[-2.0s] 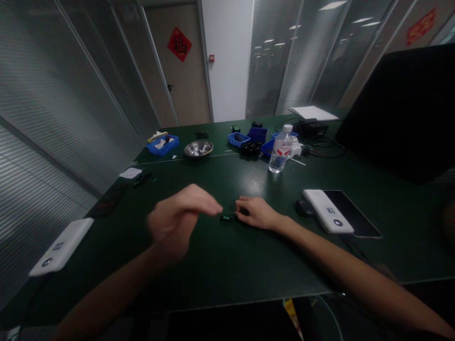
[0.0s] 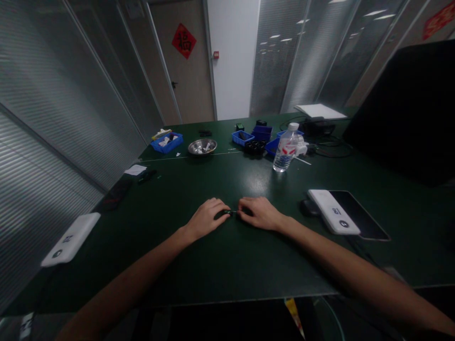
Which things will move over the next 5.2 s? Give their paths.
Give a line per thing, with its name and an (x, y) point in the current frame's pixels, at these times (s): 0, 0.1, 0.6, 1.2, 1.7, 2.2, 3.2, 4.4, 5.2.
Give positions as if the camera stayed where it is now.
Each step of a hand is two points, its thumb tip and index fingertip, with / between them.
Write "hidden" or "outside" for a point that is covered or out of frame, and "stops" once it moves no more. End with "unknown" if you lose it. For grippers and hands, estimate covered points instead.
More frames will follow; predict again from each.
small screwdriver: (243, 211) (243, 211) (243, 211) (241, 213) (241, 215) (242, 212) (245, 204) (245, 208) (245, 197)
right hand: (241, 214)/(241, 213) (241, 214)/(241, 213) (240, 214)/(240, 213) (237, 217)/(235, 217) (237, 219)/(236, 219) (235, 215)/(235, 216) (242, 207)/(242, 206) (243, 212)/(240, 210) (243, 201)/(242, 198)

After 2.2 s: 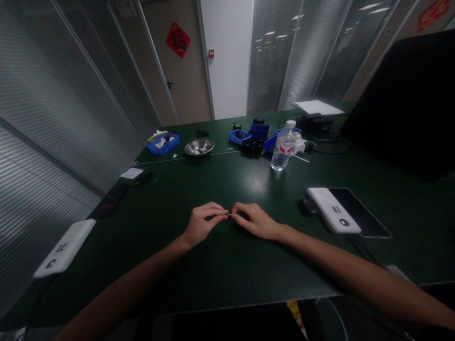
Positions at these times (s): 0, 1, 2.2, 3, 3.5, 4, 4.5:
small screwdriver: (240, 214) (243, 205) (244, 209) (243, 198) stops
small black plastic part with green circuit board: (227, 215) (225, 219) (226, 220) (229, 214) (206, 207) (138, 199) (137, 198)
left hand: (226, 218)/(230, 214) (228, 223)/(232, 205) (228, 223)/(232, 217) (230, 217)/(237, 215) (202, 210)/(210, 204) (140, 199)/(143, 196) (138, 199)/(141, 196)
right hand: (233, 217)/(233, 219) (241, 209)/(240, 208) (242, 214)/(239, 212) (241, 202)/(241, 199) stops

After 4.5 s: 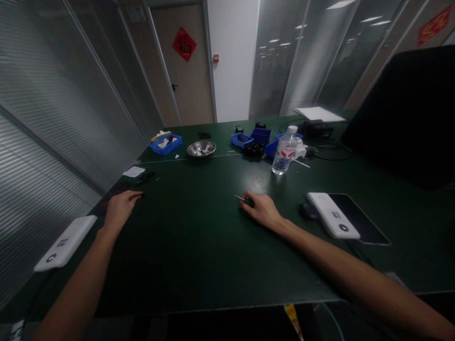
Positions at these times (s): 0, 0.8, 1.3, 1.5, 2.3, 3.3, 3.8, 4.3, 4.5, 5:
small screwdriver: (246, 200) (247, 201) (246, 202) (245, 201) (246, 202) (239, 216) (237, 222) stops
small black plastic part with green circuit board: (139, 196) (136, 196) hidden hidden hidden (215, 218) (219, 222) (221, 224) stops
left hand: (140, 197)/(143, 195) (137, 198)/(140, 195) (136, 198)/(138, 196) (136, 198)/(138, 196) (137, 197)/(137, 196) (216, 223)/(217, 221) (221, 227)/(224, 221) (221, 227)/(226, 225) stops
right hand: (244, 205)/(243, 201) (244, 206)/(243, 202) (244, 205)/(243, 203) (244, 206)/(243, 203) (243, 207)/(242, 203) (234, 219)/(236, 217) (234, 225)/(236, 224) stops

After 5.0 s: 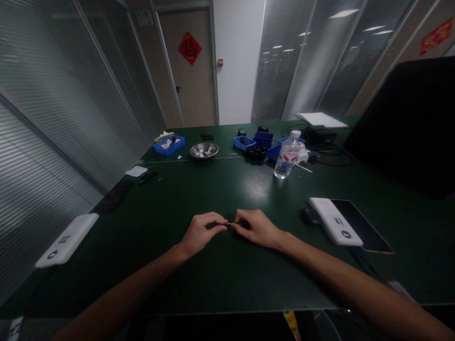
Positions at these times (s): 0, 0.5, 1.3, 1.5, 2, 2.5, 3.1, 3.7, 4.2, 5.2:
small screwdriver: (240, 224) (240, 224) (242, 220) (242, 220) (240, 219) (245, 213) (248, 205) stops
small black plastic part with green circuit board: (225, 224) (225, 224) (228, 223) (229, 224) (228, 223) (227, 225) (226, 226) (227, 225) (198, 206) hidden
left hand: (225, 229)/(229, 225) (226, 228)/(230, 225) (227, 230)/(233, 220) (227, 228)/(233, 220) (228, 225)/(234, 218) (224, 220)/(231, 218) (215, 215)/(219, 205) (229, 231)/(234, 223) (197, 211)/(202, 206) (127, 200)/(128, 198)
right hand: (234, 227)/(237, 225) (233, 227)/(235, 227) (235, 224)/(237, 222) (235, 224)/(236, 221) (235, 221)/(236, 219) (242, 216)/(245, 215) (245, 206)/(248, 205) stops

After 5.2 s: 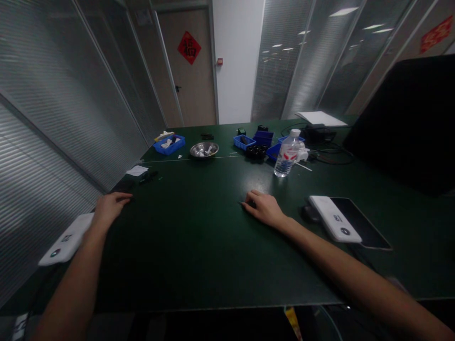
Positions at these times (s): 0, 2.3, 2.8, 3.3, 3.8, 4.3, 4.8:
small screwdriver: (250, 203) (249, 203) (249, 203) (250, 204) (249, 203) (250, 204) (243, 217)
small black plastic part with green circuit board: hidden hidden (188, 197) (205, 208) (225, 221) stops
left hand: (128, 199)/(129, 197) (130, 201)/(134, 197) (184, 201)/(191, 194) (229, 223)/(240, 209) (220, 223)/(219, 196) (217, 223)/(217, 198) (226, 229)/(232, 207)
right hand: (245, 205)/(248, 203) (245, 205)/(248, 204) (245, 205)/(248, 204) (245, 206)/(249, 204) (245, 206)/(248, 204) (245, 206)/(248, 204) (238, 220)/(240, 218)

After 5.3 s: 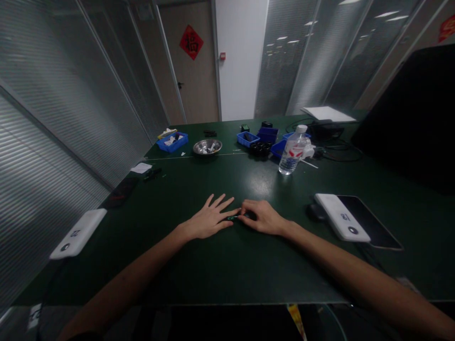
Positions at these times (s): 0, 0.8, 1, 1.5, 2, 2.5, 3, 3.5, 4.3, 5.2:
small screwdriver: (247, 215) (243, 215) (243, 216) (242, 213) (243, 213) (245, 218) (247, 215) (246, 214) (244, 213) (253, 202)
left hand: (232, 224)/(241, 209) (231, 227)/(241, 214) (230, 226)/(241, 214) (230, 222)/(241, 216) (232, 223)/(234, 214) (231, 222)/(236, 219) (232, 219)/(236, 216) (231, 220)/(236, 213) (229, 218)/(237, 213) (233, 224)/(237, 219)
right hand: (241, 218)/(243, 217) (242, 225)/(230, 221) (242, 226)/(230, 221) (242, 225)/(229, 219) (243, 221)/(231, 215) (239, 222)/(236, 219) (239, 218)/(238, 217) (240, 216)/(237, 214) (245, 218)/(240, 216) (249, 205)/(251, 203)

